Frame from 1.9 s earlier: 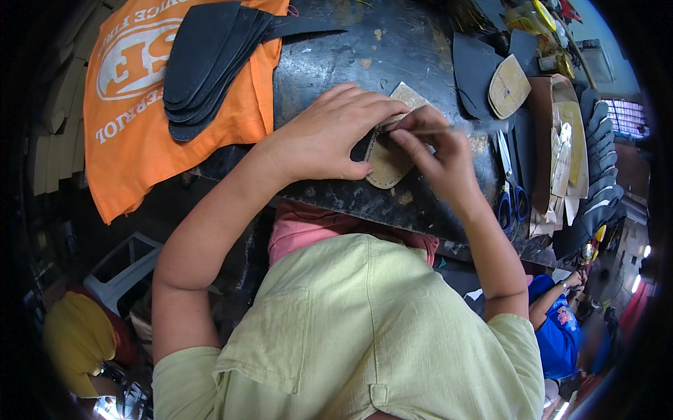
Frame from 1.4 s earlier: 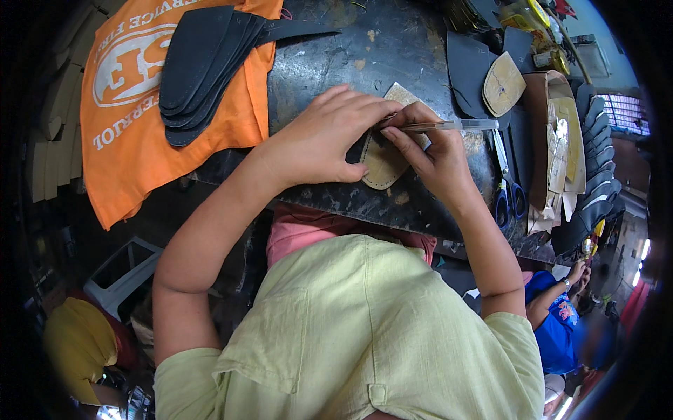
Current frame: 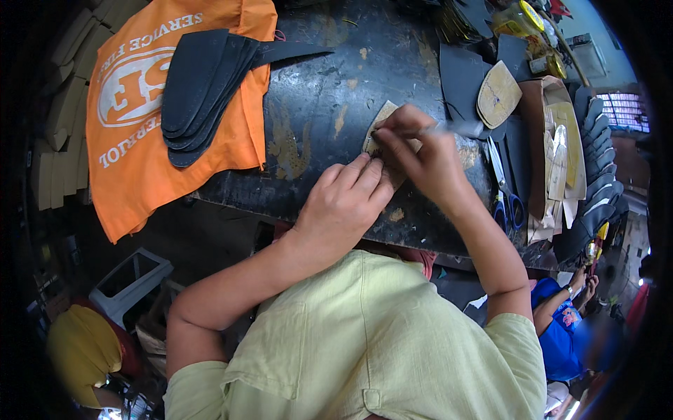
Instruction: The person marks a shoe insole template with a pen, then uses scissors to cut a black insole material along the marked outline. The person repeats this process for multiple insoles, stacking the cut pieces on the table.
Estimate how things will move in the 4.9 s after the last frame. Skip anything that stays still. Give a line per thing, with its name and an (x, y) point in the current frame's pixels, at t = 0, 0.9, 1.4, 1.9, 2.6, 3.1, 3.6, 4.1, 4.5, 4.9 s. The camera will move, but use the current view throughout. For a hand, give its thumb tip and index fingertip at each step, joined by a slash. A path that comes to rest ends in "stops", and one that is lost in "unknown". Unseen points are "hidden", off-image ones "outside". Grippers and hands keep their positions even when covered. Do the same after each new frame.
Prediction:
clear ballpoint pen: (436, 129) (463, 110) (455, 55) (494, 86) stops
tan insole template with zigzag mark: (383, 142) (408, 162) (426, 83) (463, 90) stops
black insole piece: hidden hidden (358, 139) (337, 113) (357, 74) (375, 46) (382, 54) (387, 57) (392, 55) (399, 49)
blue-handled scissors: (502, 187) (502, 187) hidden hidden (503, 204) (438, 171) (430, 164) (428, 168) (431, 176) (435, 184)
left hand: (371, 199)/(383, 174) (353, 192)/(376, 149) (338, 145)/(308, 85) (316, 131)/(306, 86) (380, 123)/(369, 66) (418, 100)/(401, 39) (424, 112)/(409, 53) (432, 116)/(414, 56) (434, 118)/(418, 54) (434, 122)/(436, 59)
right hand: (380, 137)/(384, 129) (403, 138)/(417, 118) (428, 66)/(438, 48) (474, 123)/(487, 103) (491, 237)/(500, 214) (424, 212)/(411, 191) (397, 197)/(402, 178) (395, 191)/(405, 182) (401, 199)/(411, 198) (409, 212)/(421, 213)

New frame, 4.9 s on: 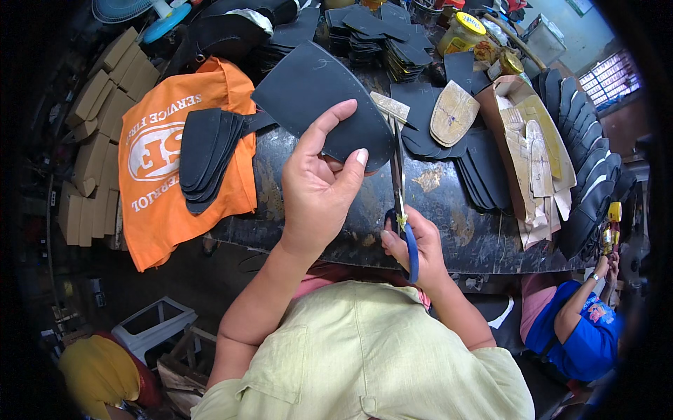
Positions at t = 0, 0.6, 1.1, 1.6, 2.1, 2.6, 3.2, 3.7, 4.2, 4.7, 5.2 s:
black insole piece: (323, 107) (326, 106) (338, 119) (338, 119) (346, 124) (358, 134) (351, 136) (351, 134) (351, 136) (364, 159) (364, 162)
left hand: (364, 154)/(354, 105) (363, 150)/(354, 103) (372, 166)/(366, 115) (373, 166)/(366, 114) (376, 171)/(372, 115) (384, 185)/(385, 130) (372, 171)/(374, 131) (371, 168)/(376, 130) (374, 172)/(377, 134) (376, 161)/(371, 120) (372, 164)/(368, 123)
right hand: (377, 235)/(390, 235) (380, 246)/(395, 247) (377, 241)/(390, 239) (378, 243)/(392, 246) (381, 241)/(389, 235) (384, 229)/(394, 228) (383, 237)/(391, 229) (379, 232)/(393, 229) (382, 235)/(395, 237) stops

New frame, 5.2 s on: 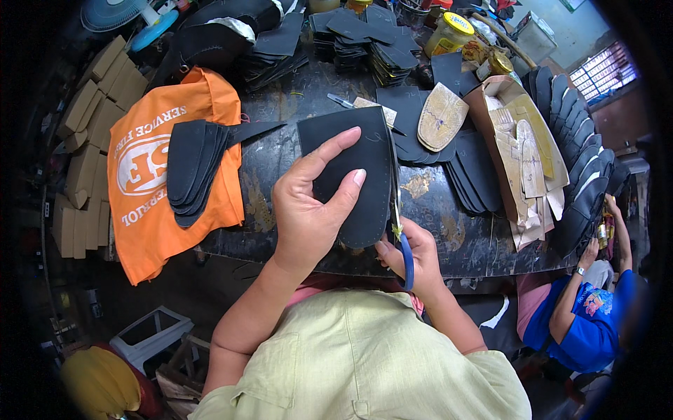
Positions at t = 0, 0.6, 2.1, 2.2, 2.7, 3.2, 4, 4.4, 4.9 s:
clear ballpoint pen: (347, 105) (347, 105) (347, 105) (347, 105) (363, 109) (369, 90) (378, 139) (380, 154) (380, 156)
tan insole template with zigzag mark: (386, 115) (386, 115) (386, 115) (386, 115) (368, 124) (362, 129) (357, 189) (352, 192) (351, 195)
black insole piece: (349, 172) (366, 184) (184, 163) (184, 165) (185, 161) stops
blue-handled scissors: (397, 220) (408, 214) (466, 194) stops
left hand: (357, 175)/(352, 132) (373, 189)/(374, 148) (179, 154)/(159, 121) (172, 151)/(153, 119) (330, 131)/(327, 104) (309, 141)/(304, 117) (275, 151)/(263, 123) (203, 182)/(177, 154) (197, 177)/(171, 152)
right hand: (374, 245)/(381, 243) (382, 235)/(392, 236) (407, 172)/(411, 158) (394, 135)/(393, 118) (384, 140)/(383, 127) (363, 139)/(375, 112) (395, 164)/(394, 155) (389, 174)/(391, 159) (391, 176)/(392, 163)

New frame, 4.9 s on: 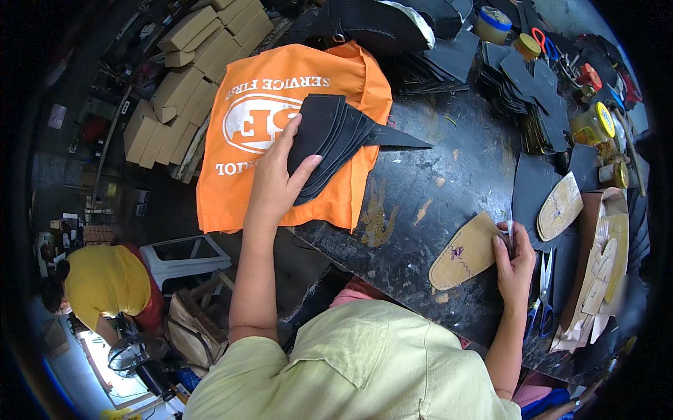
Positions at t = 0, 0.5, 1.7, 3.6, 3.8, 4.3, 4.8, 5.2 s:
clear ballpoint pen: (510, 236) (511, 234) (638, 276) (556, 186) (549, 192) (595, 195) (544, 263) (572, 241)
tan insole template with zigzag mark: (466, 252) (466, 252) (608, 282) (509, 201) (503, 190) (564, 203) (508, 282) (524, 264)
black insole piece: (313, 134) (295, 118) (318, 137) stops
glossy tan insole template: (559, 207) (559, 207) (559, 207) (479, 220) (470, 219) (535, 220) (549, 216) (549, 216)
stack of black insole pieces: (532, 197) (532, 197) (532, 197) (496, 168) (483, 164) (437, 135) (436, 140) (436, 145)
black insole piece with number mark: hidden hidden hidden hidden hidden (434, 129) (452, 154) (462, 232)
left hand: (317, 157)/(297, 118) (283, 146)/(278, 114) (417, 204)/(430, 168) (489, 174)/(486, 153) (485, 170)/(489, 163) (437, 132)/(424, 96) (441, 140)/(448, 108) (436, 222)/(457, 185)
right hand: (496, 239)/(502, 227) (497, 239)/(502, 229) (628, 280)/(629, 275) (531, 197)/(539, 179) (526, 194)/(526, 180) (587, 205)/(596, 197) (538, 271)/(542, 260) (552, 258)/(555, 245)

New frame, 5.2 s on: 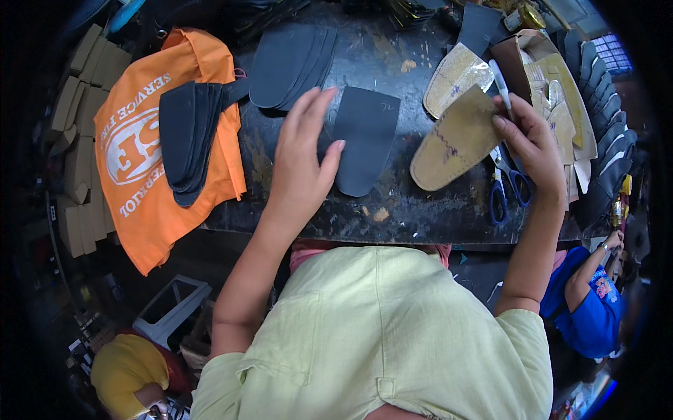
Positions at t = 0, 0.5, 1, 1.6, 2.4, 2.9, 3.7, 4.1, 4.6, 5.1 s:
clear ballpoint pen: (503, 92) (385, 75) (380, 89) (385, 93) (386, 90) (392, 90) (382, 99) (384, 96) (386, 92) (387, 91)
tan insole template with zigzag mark: (457, 139) (369, 135) (364, 144) stops
black insole piece with number mark: (365, 139) (350, 187) hidden hidden hidden hidden hidden hidden hidden hidden
left hand: (333, 142)/(331, 95) (356, 201)/(325, 133) (352, 205)/(316, 136) (345, 208)/(336, 169) (345, 203)/(336, 176) (343, 207)/(334, 179) (344, 210)/(335, 182) (344, 208)/(335, 180) (332, 194)/(314, 153) (328, 185)/(302, 136)
right hand: (489, 120)/(485, 106) (388, 98)/(389, 86) (385, 121)/(393, 94) (382, 125)/(394, 102) (384, 121)/(394, 100) (383, 125)/(398, 91) (385, 125)/(391, 102) (387, 124)/(394, 103) (385, 121)/(392, 99) (385, 119)/(390, 99)

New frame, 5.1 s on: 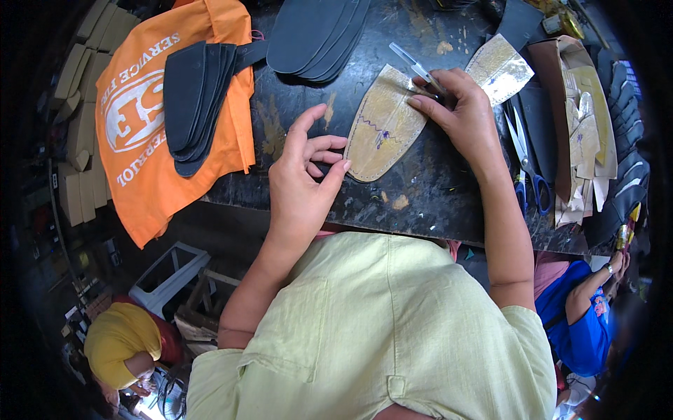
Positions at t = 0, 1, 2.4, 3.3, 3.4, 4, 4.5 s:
clear ballpoint pen: (419, 70) (420, 72) (522, 115) (480, 159) (471, 164) (480, 150) (472, 155)
left hand: (345, 163)/(322, 107) (372, 181)/(359, 148) (375, 147)/(407, 123) (368, 151)/(406, 137) (368, 152)/(405, 137) (376, 156)/(402, 137) (375, 155)/(402, 135)
right hand: (413, 100)/(420, 80) (414, 103)/(425, 83) (487, 99)/(482, 97) (430, 159)/(431, 152) (423, 164)/(425, 155) (430, 145)/(435, 139) (422, 153)/(429, 148)

